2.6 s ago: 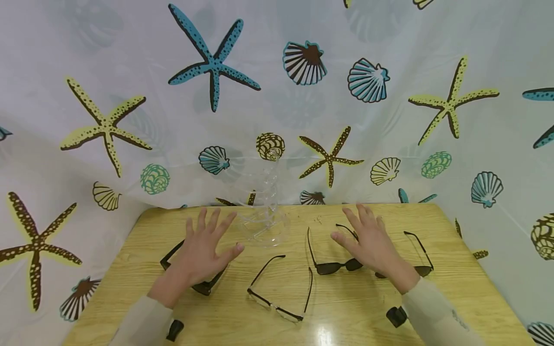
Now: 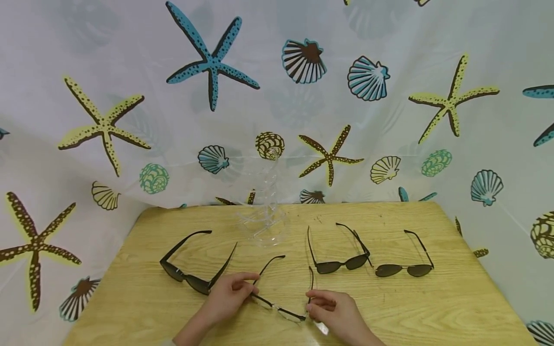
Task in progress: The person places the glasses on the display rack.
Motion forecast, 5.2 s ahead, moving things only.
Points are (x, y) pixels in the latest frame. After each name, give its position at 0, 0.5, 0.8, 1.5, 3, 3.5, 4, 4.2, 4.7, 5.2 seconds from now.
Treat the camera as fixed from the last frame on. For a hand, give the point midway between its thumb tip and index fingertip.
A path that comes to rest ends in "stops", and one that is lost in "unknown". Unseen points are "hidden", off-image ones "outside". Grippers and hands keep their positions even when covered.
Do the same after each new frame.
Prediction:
clear-lens half-rim eyeglasses: (276, 308) (277, 306) (278, 305) (279, 285) (272, 243) (272, 233) (272, 226) (272, 225) (272, 222) (271, 221)
left hand: (245, 270) (245, 272) (244, 273) (240, 262) (236, 238) (237, 230) (237, 224) (237, 223) stops
right hand: (289, 286) (287, 286) (286, 283) (286, 255) (274, 216) (272, 208) (270, 202) (270, 202) (268, 201) (267, 199)

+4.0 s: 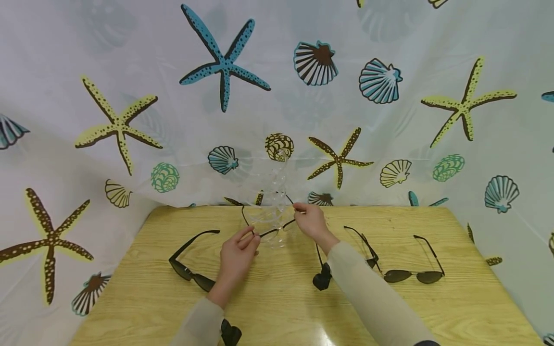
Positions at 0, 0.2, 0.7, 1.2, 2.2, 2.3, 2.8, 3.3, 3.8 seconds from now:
clear-lens half-rim eyeglasses: (280, 228) (279, 227) (280, 224) stops

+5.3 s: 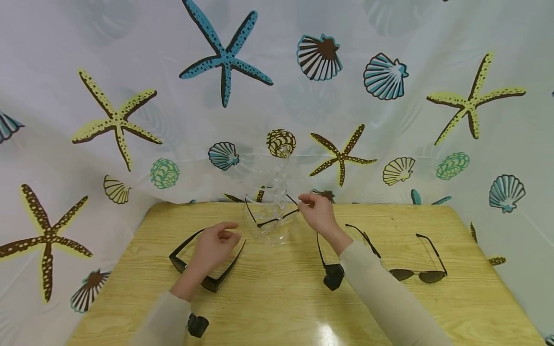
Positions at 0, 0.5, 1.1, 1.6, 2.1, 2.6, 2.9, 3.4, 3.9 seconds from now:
thick-framed black sunglasses: (191, 273) (191, 273) (191, 273) (191, 273) (193, 272) (193, 273) (197, 273) (217, 270) (239, 267)
left hand: (230, 224) (205, 235) (176, 237) (173, 238) (174, 239) (175, 240) (176, 241) (184, 244) (199, 241)
right hand: (282, 197) (267, 223) (230, 258) (221, 266) (218, 268) (214, 267) (218, 261) (239, 243) (258, 235)

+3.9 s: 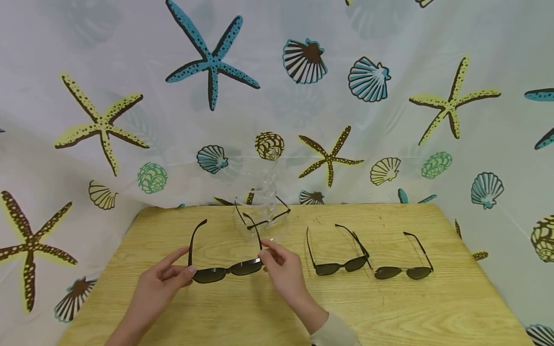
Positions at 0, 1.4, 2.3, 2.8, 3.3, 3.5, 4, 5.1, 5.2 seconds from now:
thick-framed black sunglasses: (229, 270) (273, 244) (274, 220) (274, 216) (272, 210) (272, 210) (272, 205) stops
left hand: (188, 245) (226, 229) (229, 215) (230, 212) (230, 209) stops
right hand: (248, 238) (283, 216) (278, 197) (274, 193) (273, 189) stops

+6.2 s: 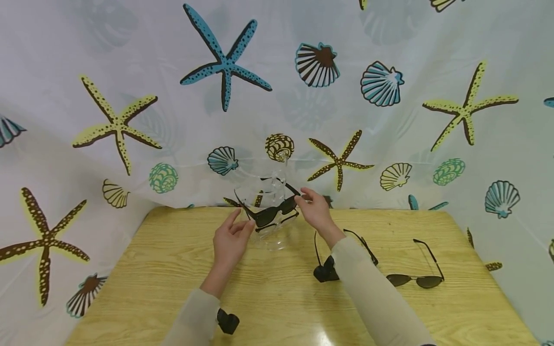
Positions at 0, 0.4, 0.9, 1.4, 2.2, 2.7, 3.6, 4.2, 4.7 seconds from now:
thin-armed black sunglasses: (352, 269) (352, 269) (352, 269) (352, 269) (350, 270) (347, 268) (337, 273) (333, 264) (324, 247)
left hand: (236, 210) (239, 220) (269, 234) (292, 244) (304, 248) (301, 248) (291, 252) (286, 245) (276, 233)
right hand: (281, 190) (299, 199) (335, 219) (350, 235) (345, 243) (345, 240) (336, 241) (331, 233) (321, 216)

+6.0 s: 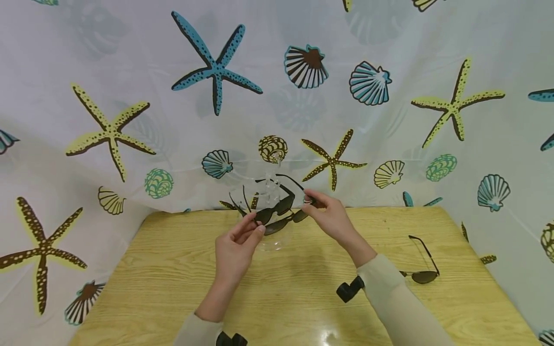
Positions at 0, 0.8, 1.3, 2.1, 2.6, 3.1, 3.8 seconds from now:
thin-armed black sunglasses: (291, 216) (282, 207) (279, 203) (279, 197) (278, 193) stops
left hand: (248, 214) (242, 206) (241, 202) (239, 194) stops
right hand: (286, 195) (278, 189) (275, 185) (272, 179) stops

